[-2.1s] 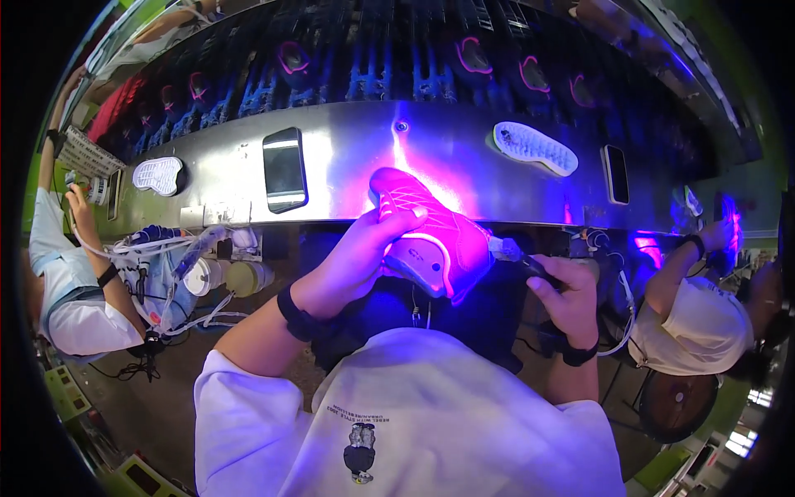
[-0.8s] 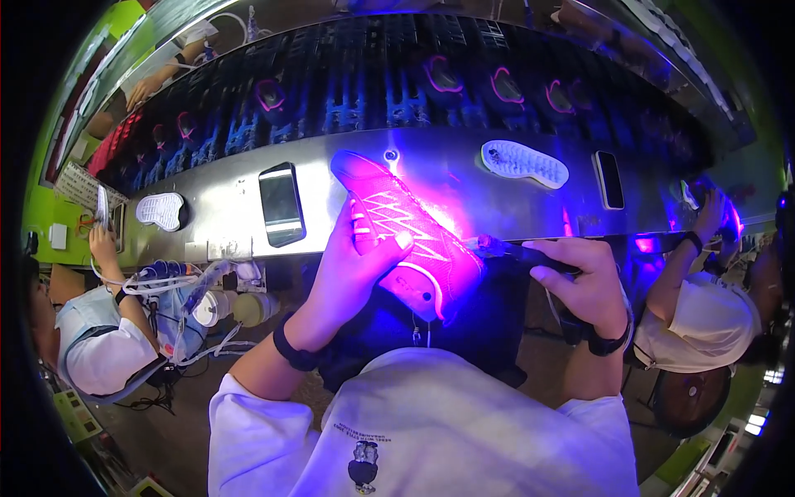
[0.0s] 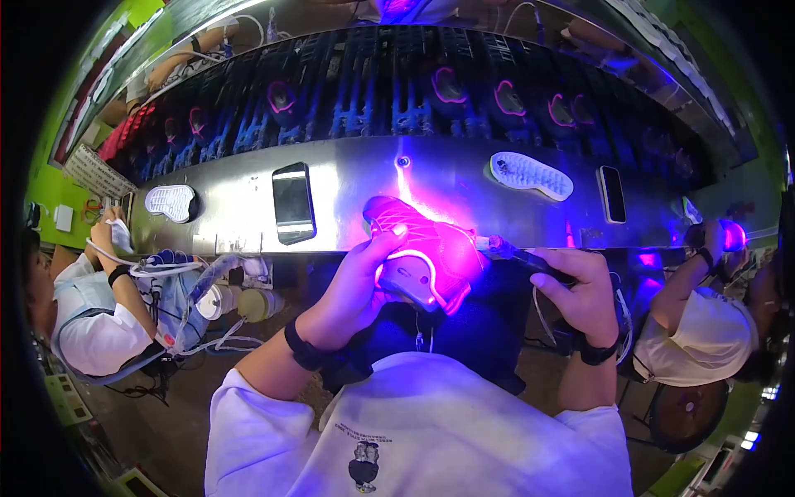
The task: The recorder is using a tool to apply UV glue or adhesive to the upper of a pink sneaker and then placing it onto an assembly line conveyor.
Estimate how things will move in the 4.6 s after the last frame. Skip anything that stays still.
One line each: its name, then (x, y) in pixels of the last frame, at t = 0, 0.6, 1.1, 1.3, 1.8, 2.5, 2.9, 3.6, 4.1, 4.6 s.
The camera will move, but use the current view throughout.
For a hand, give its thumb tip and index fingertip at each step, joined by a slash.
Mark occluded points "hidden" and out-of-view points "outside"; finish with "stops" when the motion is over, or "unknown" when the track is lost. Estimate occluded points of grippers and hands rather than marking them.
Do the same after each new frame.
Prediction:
black glue brush with hose: (522, 257) (523, 238) (511, 246) (512, 267) (537, 228) (533, 214) (533, 216) (542, 224) (538, 213) (544, 221)
pink-trimmed sneaker upper: (422, 252) (452, 238) (444, 246) (417, 248) (354, 111) (323, 79) stops
pink-trimmed sneaker upper: (447, 87) (447, 87) (447, 87) (447, 87) (447, 87) (434, 86) (411, 75) (409, 81) (368, 63) hidden
left hand: (398, 231)/(422, 232) (409, 231)/(447, 246) (422, 244)/(471, 261) (408, 245)/(462, 262) (365, 99)/(345, 97) (428, 70)/(420, 71) (389, 65)/(385, 69) (398, 72)/(383, 73) (352, 51)/(347, 53) (446, 55)/(433, 48)
right hand: (533, 281)/(531, 249) (538, 258)/(535, 228) (518, 267)/(514, 241) (508, 279)/(507, 254) (529, 245)/(533, 226) (531, 234)/(535, 213) (529, 234)/(533, 214) (537, 242)/(541, 223) (533, 230)/(536, 212) (539, 241)/(542, 227)

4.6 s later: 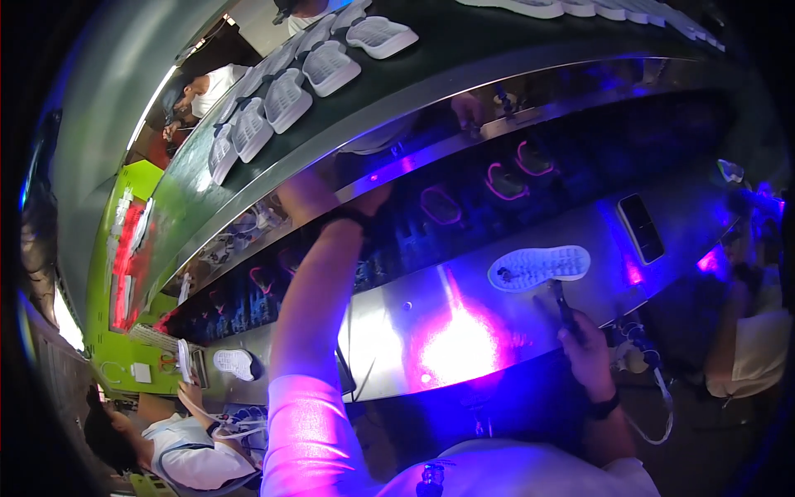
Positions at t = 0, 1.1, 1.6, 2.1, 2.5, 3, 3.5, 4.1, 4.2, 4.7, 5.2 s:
black glue brush with hose: (565, 311) (562, 353) (490, 346) (499, 369) (514, 395) (527, 382) (544, 396) (559, 367) (551, 354) (528, 333) (527, 340)
pink-trimmed sneaker upper: (441, 205) (416, 406) (416, 406) (420, 397) (423, 403) (448, 406) (457, 405) (473, 360) (461, 352) (451, 339) (466, 382)
left hand: (408, 169)/(397, 163) (453, 384)/(441, 351) (459, 426)/(448, 402) (453, 423)/(454, 403) (460, 426)/(460, 401) (484, 419)/(475, 389) (496, 406)/(482, 374) (515, 365)/(483, 320) (511, 357)/(476, 310) (462, 370)/(444, 311) (482, 423)/(482, 357)
right hand: (563, 338)/(565, 318) (564, 371)/(561, 343) (497, 359)/(494, 337) (504, 384)/(498, 364) (520, 411)/(514, 389) (530, 399)/(523, 375) (543, 412)/(536, 389) (558, 387)/(559, 360) (554, 373)/(552, 346) (532, 348)/(527, 325) (534, 360)/(525, 332)

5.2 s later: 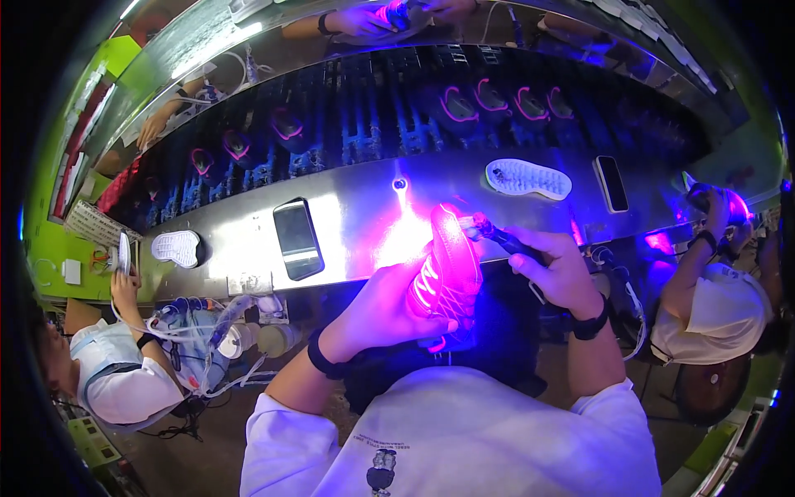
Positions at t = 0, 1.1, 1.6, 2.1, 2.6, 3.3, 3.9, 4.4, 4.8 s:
black glue brush with hose: (504, 240) (526, 306) (517, 267) (513, 245) (509, 215) (546, 234) (541, 223) (552, 228) (551, 235)
pink-trimmed sneaker upper: (447, 271) (439, 269) (431, 274) (449, 255) (459, 264) (332, 128) (305, 125) stops
pink-trimmed sneaker upper: (458, 106) (458, 106) (458, 106) (458, 106) (458, 106) (458, 106) (440, 97) (436, 88) (404, 99)
pink-trimmed sneaker upper: (492, 97) (492, 97) (492, 97) (492, 97) (492, 97) (492, 97) (492, 97) (492, 97) (523, 113)
left hand: (452, 330)/(454, 252) (442, 269)/(439, 250) (409, 249)/(436, 247) (424, 251)/(472, 264) (445, 264)/(461, 232) (344, 110)/(327, 112) (419, 97)/(408, 102) (430, 73)/(418, 61) (442, 117)/(430, 107)
right hand: (511, 263)/(501, 232) (532, 322)/(523, 297) (532, 286)/(522, 257) (523, 263)/(515, 237) (509, 237)/(509, 208) (535, 252)/(533, 239) (536, 240)/(536, 226) (544, 242)/(547, 225) (546, 251)/(548, 234)

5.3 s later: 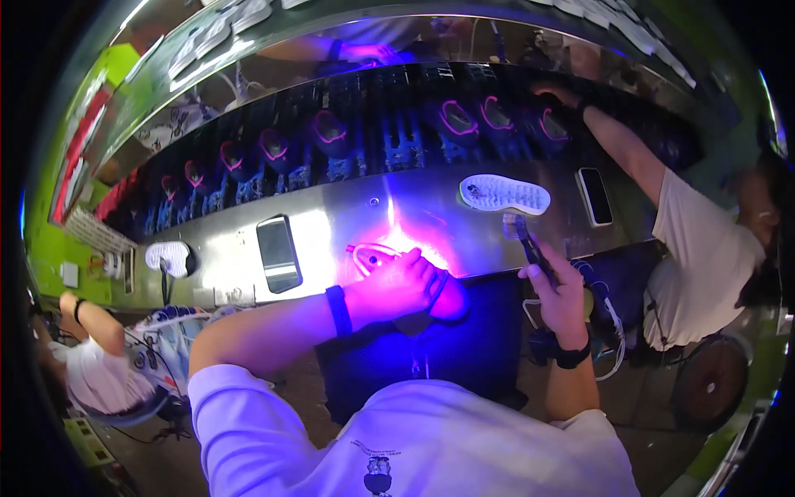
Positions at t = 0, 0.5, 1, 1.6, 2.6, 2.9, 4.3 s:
black glue brush with hose: (530, 248) (444, 263) (446, 282) (474, 321) (518, 287) (505, 246) (500, 258)
pink-trimmed sneaker upper: (410, 280) (380, 291) (381, 289) (393, 295) (448, 244) (429, 215) (458, 265)
left hand: (418, 290)/(441, 268) (418, 337)/(397, 297) (406, 337)/(407, 307) (416, 339)/(418, 302) (475, 275)/(455, 217) (465, 248)/(440, 191) (459, 285)/(453, 268)
right hand: (528, 269)/(529, 237) (458, 276)/(450, 252) (451, 296)/(446, 277) (478, 337)/(469, 313) (516, 306)/(517, 277) (509, 268)/(505, 240) (504, 276)/(497, 252)

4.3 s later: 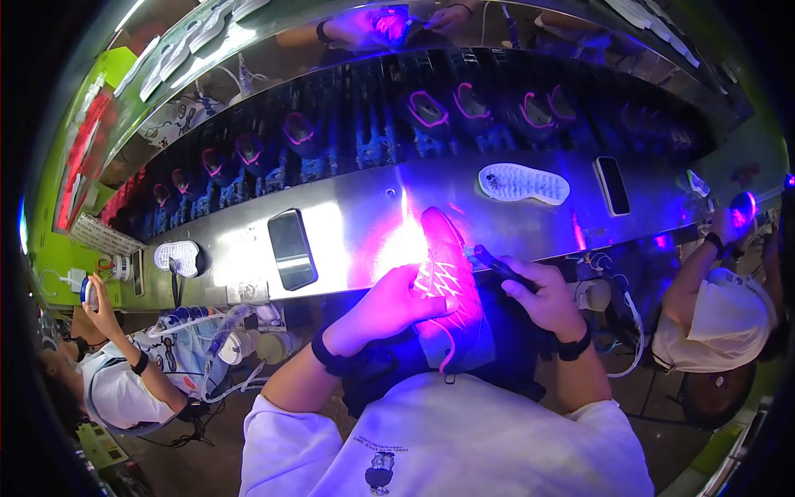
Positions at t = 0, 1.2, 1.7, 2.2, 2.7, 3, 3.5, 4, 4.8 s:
black glue brush with hose: (501, 267) (528, 272) (521, 248) (501, 243) (507, 252) (544, 228) (538, 219) (543, 230) (557, 230)
pink-trimmed sneaker upper: (448, 288) (440, 278) (449, 256) (442, 281) (381, 170) (338, 127) (323, 129) stops
pink-trimmed sneaker upper: (427, 111) (427, 111) (427, 111) (427, 111) (427, 111) (427, 111) (432, 103) (425, 97) (384, 121)
pink-trimmed sneaker upper: (471, 102) (471, 102) (471, 102) (471, 102) (471, 102) (471, 102) (471, 102) (471, 102) (479, 254)
left hand: (451, 304)/(448, 280) (415, 257)/(438, 258) (427, 253)/(471, 260) (426, 266)/(451, 248) (381, 153)/(366, 142) (346, 107)/(337, 112) (405, 107)/(396, 111) (436, 82)/(425, 74) (455, 259)/(470, 238)
right hand: (504, 287)/(498, 260) (543, 290)/(532, 261) (530, 263)/(520, 234) (505, 260)/(499, 235) (514, 271)/(511, 247) (542, 251)/(541, 233) (534, 237)/(534, 220) (540, 248)/(543, 231) (552, 247)/(554, 222)

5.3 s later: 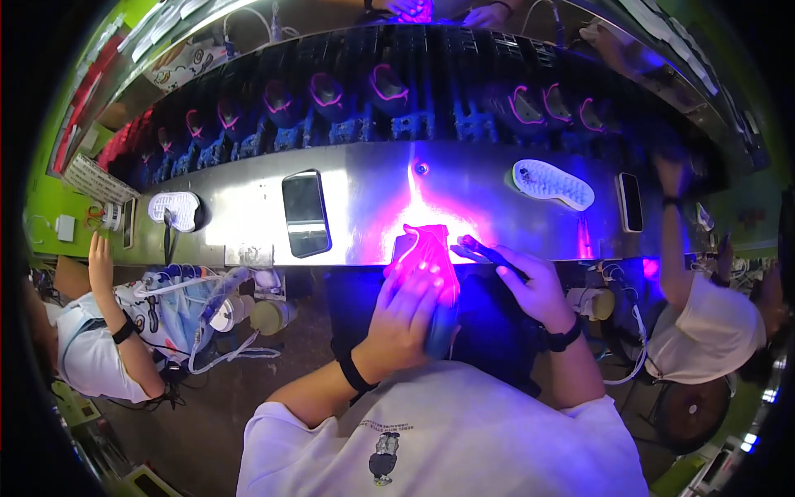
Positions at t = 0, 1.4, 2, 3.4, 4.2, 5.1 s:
black glue brush with hose: (491, 255) (513, 319) (548, 304) (542, 253) (552, 302) (556, 252)
pink-trimmed sneaker upper: (426, 281) (461, 285) (511, 256) (510, 254) (504, 245) (484, 233)
left hand: (452, 324)/(440, 282) (468, 318)/(476, 274) (515, 277)/(507, 223) (495, 311)/(495, 252) (488, 256)/(476, 236) (450, 215)/(465, 223)
right hand: (502, 272)/(499, 245) (513, 333)/(507, 308) (541, 323)/(546, 296) (546, 272)/(542, 243) (554, 319)/(548, 294) (564, 273)/(559, 243)

